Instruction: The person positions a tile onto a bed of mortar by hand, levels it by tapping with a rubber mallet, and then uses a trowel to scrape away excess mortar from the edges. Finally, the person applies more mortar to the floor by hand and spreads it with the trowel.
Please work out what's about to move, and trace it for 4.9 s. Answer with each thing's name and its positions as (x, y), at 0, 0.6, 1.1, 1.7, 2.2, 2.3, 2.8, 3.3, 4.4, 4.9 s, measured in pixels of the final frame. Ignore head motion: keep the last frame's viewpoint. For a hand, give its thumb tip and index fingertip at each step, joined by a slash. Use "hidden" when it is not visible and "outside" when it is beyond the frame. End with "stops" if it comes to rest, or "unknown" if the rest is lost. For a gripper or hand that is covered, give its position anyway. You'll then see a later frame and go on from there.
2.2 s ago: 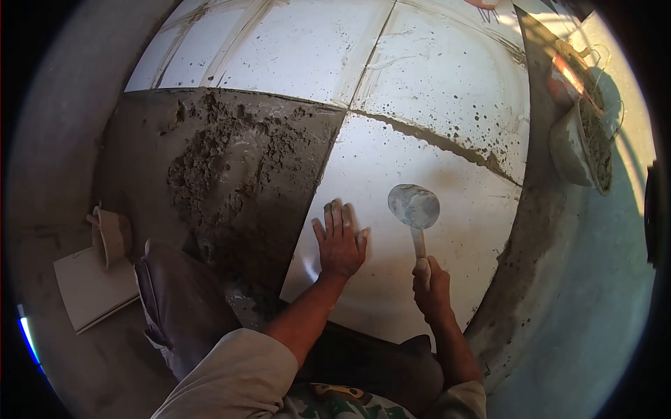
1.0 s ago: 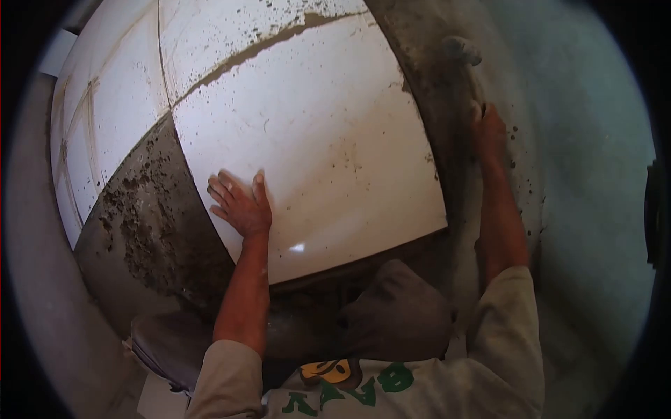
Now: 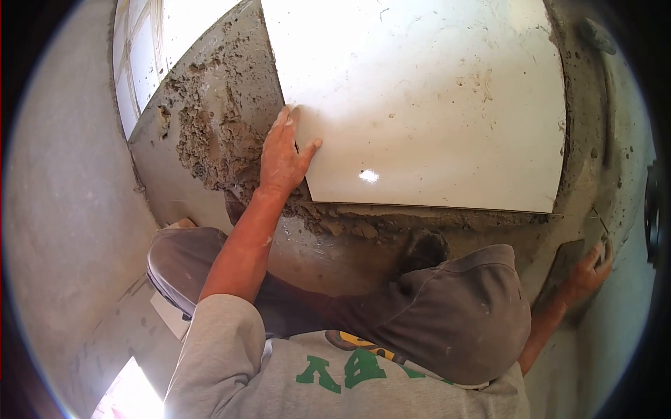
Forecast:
left hand: (316, 141)/(296, 109) (307, 214)/(301, 203) (296, 203)/(291, 197) (312, 208)/(306, 202) (310, 206)/(305, 202) (309, 206)/(304, 202) (311, 207)/(302, 197) (312, 205)/(304, 193) (318, 211)/(308, 191) (319, 210)/(305, 193)
right hand: (599, 243)/(606, 238) (573, 287)/(577, 294) (572, 286)/(575, 291) (574, 282)/(576, 288) (571, 282)/(576, 289) (571, 283)/(575, 290) (571, 283)/(574, 291) (571, 282)/(574, 290) (571, 285)/(574, 290) (568, 289)/(573, 294)

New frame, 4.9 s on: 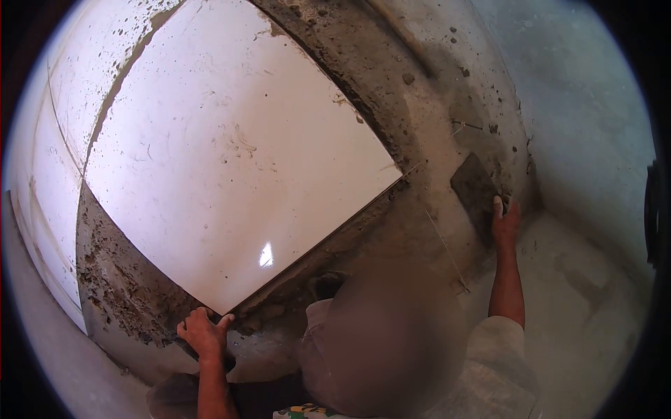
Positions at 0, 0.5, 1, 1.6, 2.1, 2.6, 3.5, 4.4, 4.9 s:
long dark steel trowel: (480, 198) (515, 217) (123, 244) (97, 253) (195, 335) (166, 336) (96, 243) (100, 255) (120, 292)
left hand: (228, 320)/(208, 316) (180, 308)/(169, 297) (129, 336)/(119, 321) (66, 344)/(64, 328) (61, 336)/(59, 318) (49, 333)/(49, 313) (50, 349)/(49, 333) (53, 348)/(53, 333) (51, 340)/(52, 323)
right hand: (498, 199)/(508, 196) (519, 213)/(534, 203) (120, 251)/(129, 241) (87, 249)/(99, 250) (197, 349)/(207, 341) (169, 352)/(177, 347) (105, 258)/(106, 251) (109, 272)/(109, 264) (133, 314)/(133, 309)

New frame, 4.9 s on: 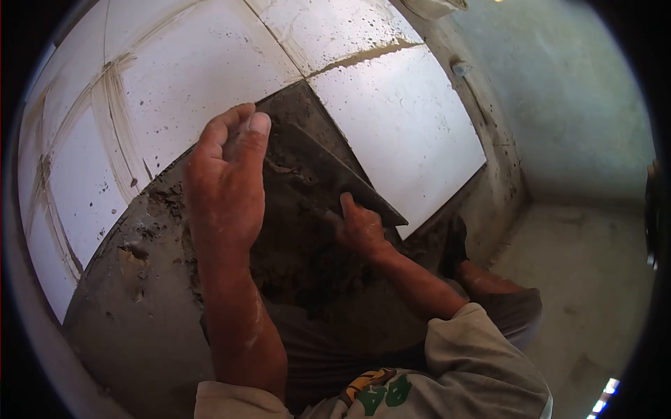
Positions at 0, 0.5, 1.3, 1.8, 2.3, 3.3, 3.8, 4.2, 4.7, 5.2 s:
long dark steel trowel: (341, 180) (364, 192) (305, 200) (320, 202) (331, 205) (413, 169) (481, 229) (463, 249) stops
small yellow mortar-caked float: (133, 270) (133, 270) (133, 270) (133, 270) (133, 270) (135, 286) (189, 196) (392, 145) (390, 194) (317, 194)
left hand: (263, 115)/(252, 117) (316, 122)/(299, 120) (385, 133)/(362, 123) (132, 148)/(134, 139) (141, 291)/(133, 286) (130, 303)/(124, 304) (167, 216)/(158, 211) (377, 145)/(388, 130) (364, 184)/(374, 175) (281, 173)/(280, 159)
right hand: (330, 218)/(343, 207) (341, 213)/(355, 213) (310, 243)/(318, 235) (323, 244)/(335, 228) (333, 246)/(346, 233) (421, 204)/(434, 189) (483, 246)/(485, 250) (461, 269)/(465, 270) (408, 213)/(379, 154) (320, 250)/(283, 143)

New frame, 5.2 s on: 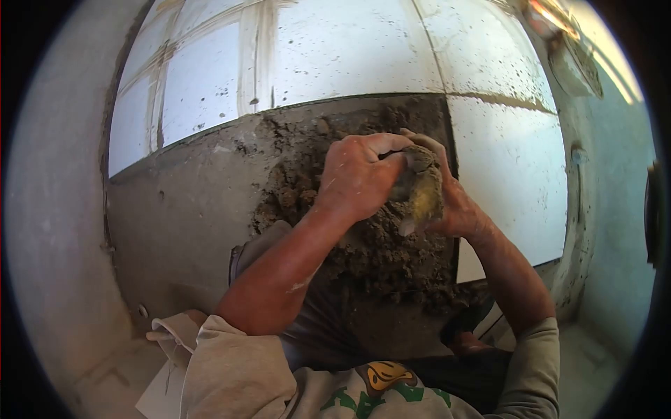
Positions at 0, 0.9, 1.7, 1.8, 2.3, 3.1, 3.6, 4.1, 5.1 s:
small yellow mortar-caked float: (419, 189) (277, 121) hidden hidden hidden (392, 230) (394, 259) (419, 259) (405, 251)
left hand: (401, 154)/(405, 142) (215, 126)/(211, 110) (362, 117)/(338, 90) (344, 117)/(318, 89) (250, 116)/(243, 99) (397, 108)/(382, 88) (463, 139)/(447, 120) (471, 146)/(455, 126) (436, 117)/(422, 103)
right hand: (397, 235)/(414, 131) (259, 151)/(263, 122) (377, 208)/(381, 193) (367, 209)/(370, 189) (335, 203)/(344, 188) (378, 235)/(389, 221) (388, 261)/(400, 252) (414, 255)/(416, 245) (404, 255)/(415, 246)

